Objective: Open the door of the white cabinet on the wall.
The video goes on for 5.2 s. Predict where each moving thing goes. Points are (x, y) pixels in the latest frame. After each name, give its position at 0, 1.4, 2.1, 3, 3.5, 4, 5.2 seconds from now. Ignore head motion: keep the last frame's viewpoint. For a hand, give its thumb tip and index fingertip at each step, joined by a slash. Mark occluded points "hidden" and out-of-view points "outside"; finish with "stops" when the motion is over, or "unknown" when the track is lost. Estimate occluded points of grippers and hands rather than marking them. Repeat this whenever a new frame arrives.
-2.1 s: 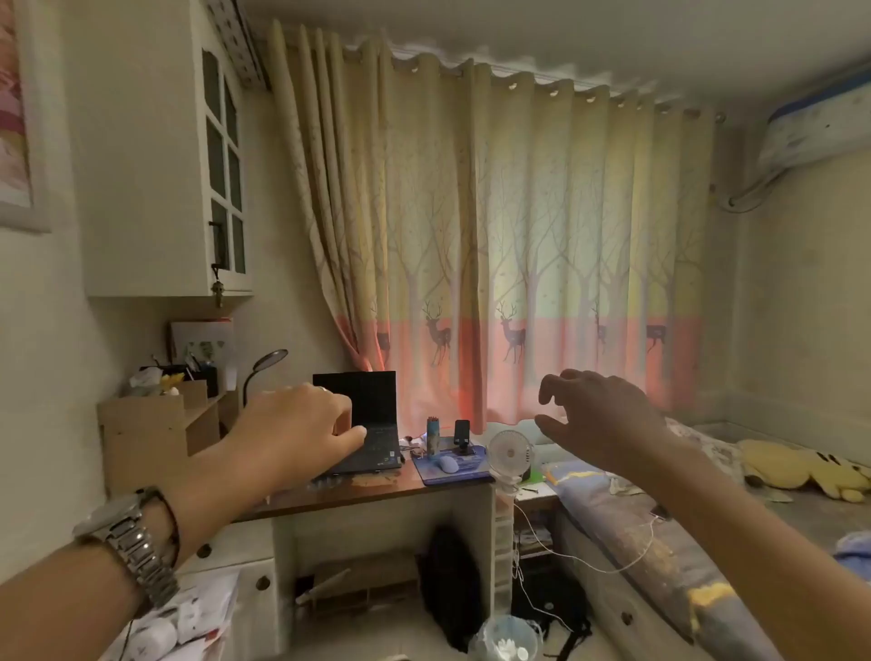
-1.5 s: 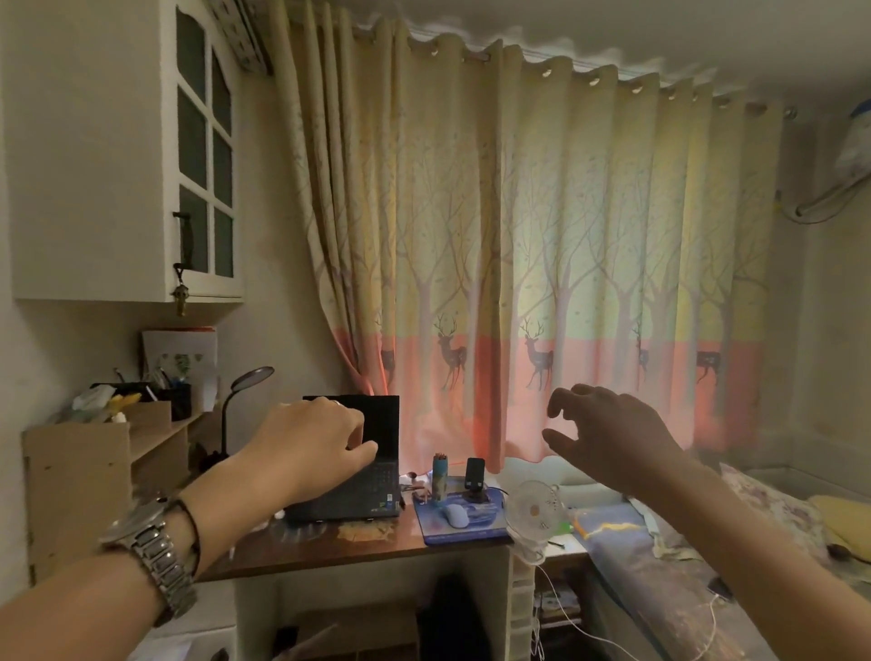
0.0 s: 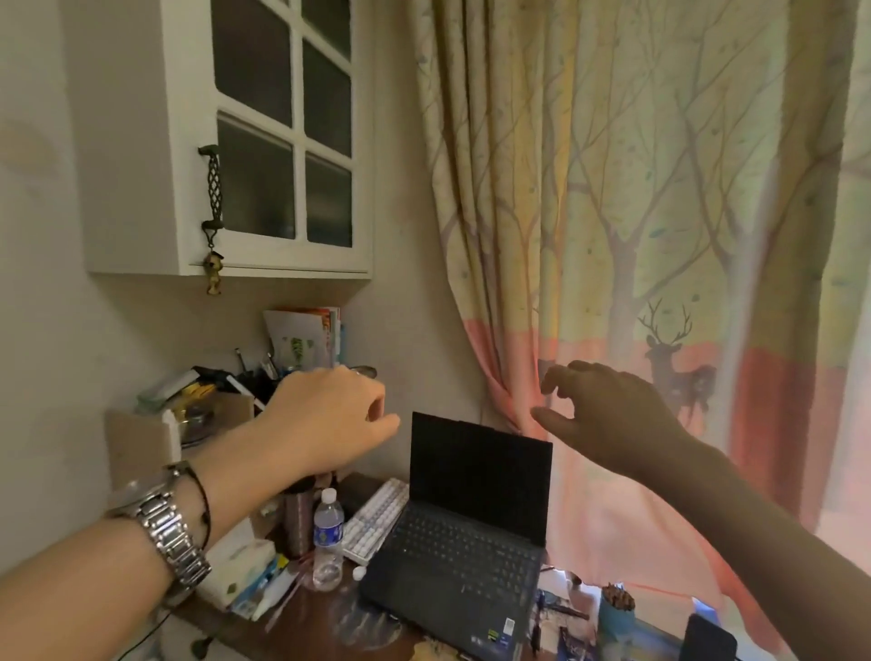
white cabinet door with glass panes: (283, 134) (283, 134) (283, 134) (277, 135) (322, 149) (348, 154) (416, 172)
left hand: (409, 407)/(383, 412) (287, 302)/(271, 309) (202, 233)/(194, 226) (222, 245)/(217, 208) (299, 247)/(280, 187) (363, 253)/(344, 189) (476, 260)/(476, 223)
right hand: (526, 398)/(536, 385) (352, 294)/(356, 289) (212, 226)/(222, 200) (234, 219)/(245, 191) (319, 224)/(326, 196) (350, 226)/(363, 187) (495, 252)/(504, 209)

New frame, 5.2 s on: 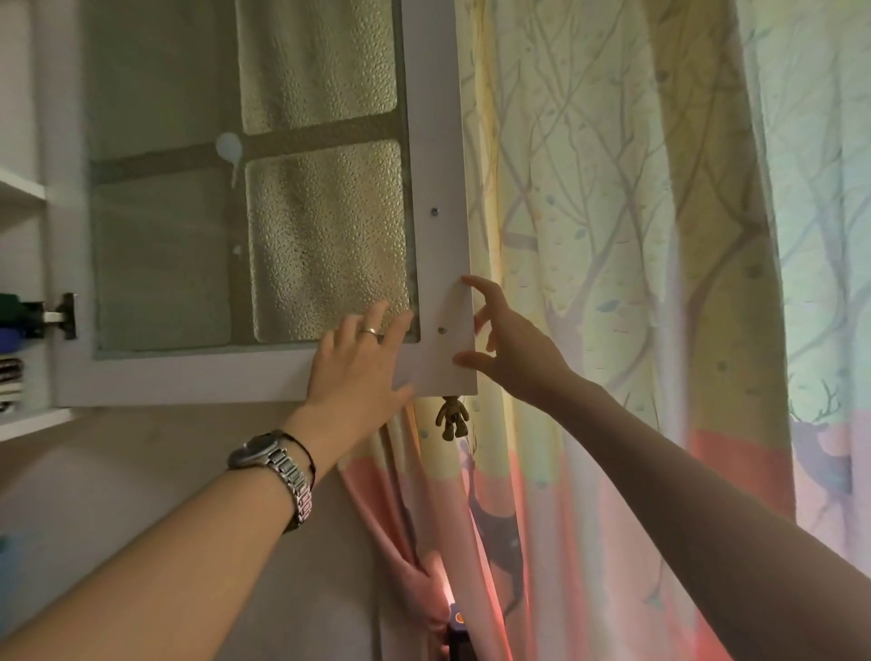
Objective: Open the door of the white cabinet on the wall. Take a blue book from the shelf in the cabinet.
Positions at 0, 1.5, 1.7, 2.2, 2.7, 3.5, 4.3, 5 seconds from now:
white cabinet door with glass panes: (259, 191) outside stops
right hand: (452, 357)/(464, 277) outside outside outside outside outside outside outside

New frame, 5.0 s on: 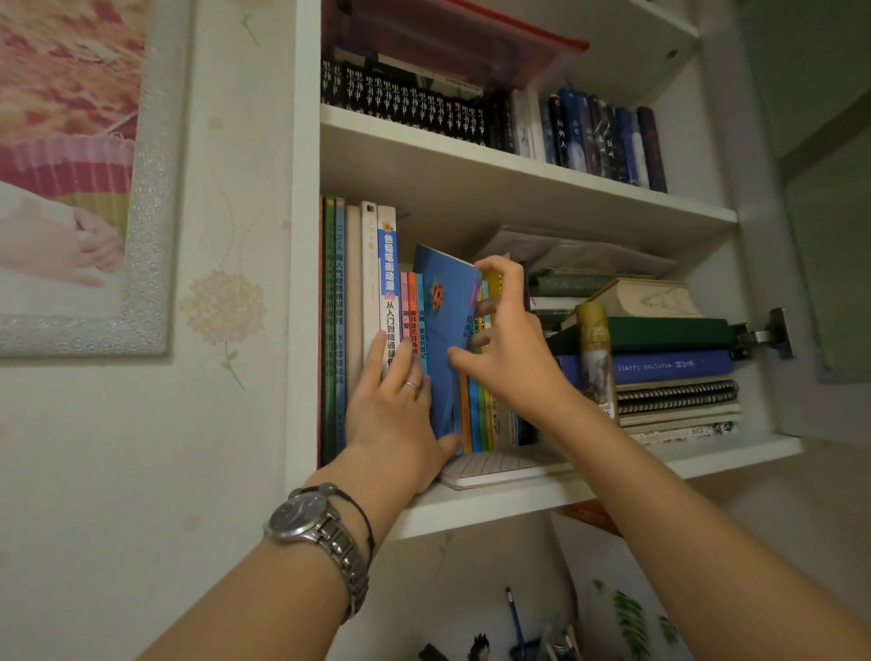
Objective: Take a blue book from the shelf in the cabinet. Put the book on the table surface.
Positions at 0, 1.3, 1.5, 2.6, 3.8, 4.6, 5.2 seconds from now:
blue book with ladybug cover: (448, 341) (534, 221) (595, 240) hidden hidden hidden hidden
left hand: (472, 431)/(439, 353) (526, 317)/(490, 244) (580, 350)/(530, 263) unknown
right hand: (448, 348)/(468, 269) (656, 199)/(692, 42) (778, 196)/outside unknown

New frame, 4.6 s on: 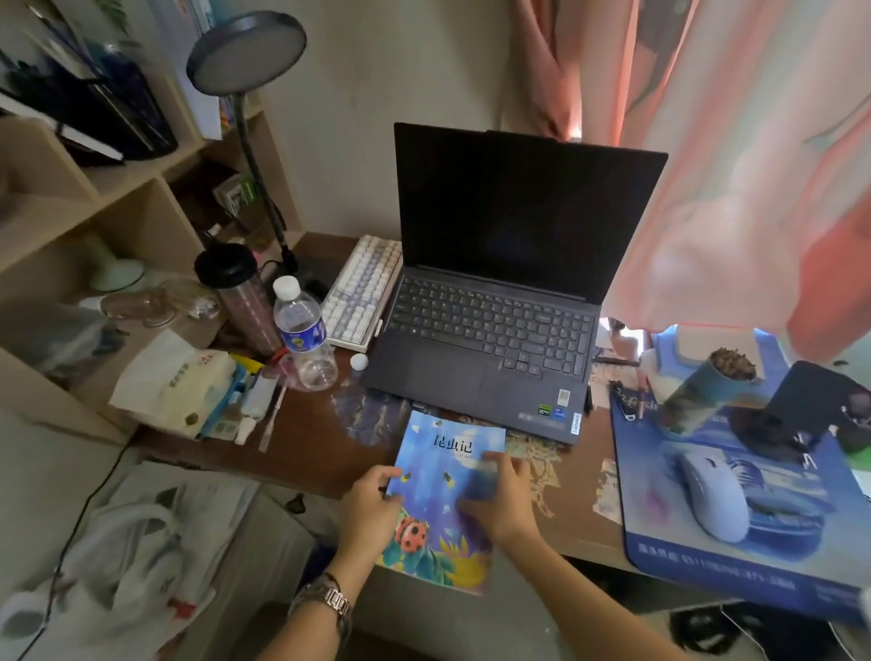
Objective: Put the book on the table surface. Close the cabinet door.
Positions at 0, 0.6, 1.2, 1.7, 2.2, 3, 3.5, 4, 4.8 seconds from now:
left hand: (393, 496)/(404, 472) (403, 485)/(402, 465) (401, 458)/(402, 439) (396, 222)/(401, 213) outside unknown
right hand: (468, 505)/(482, 459) (466, 494)/(479, 449) (492, 465)/(496, 434) (544, 232)/(539, 207) outside unknown

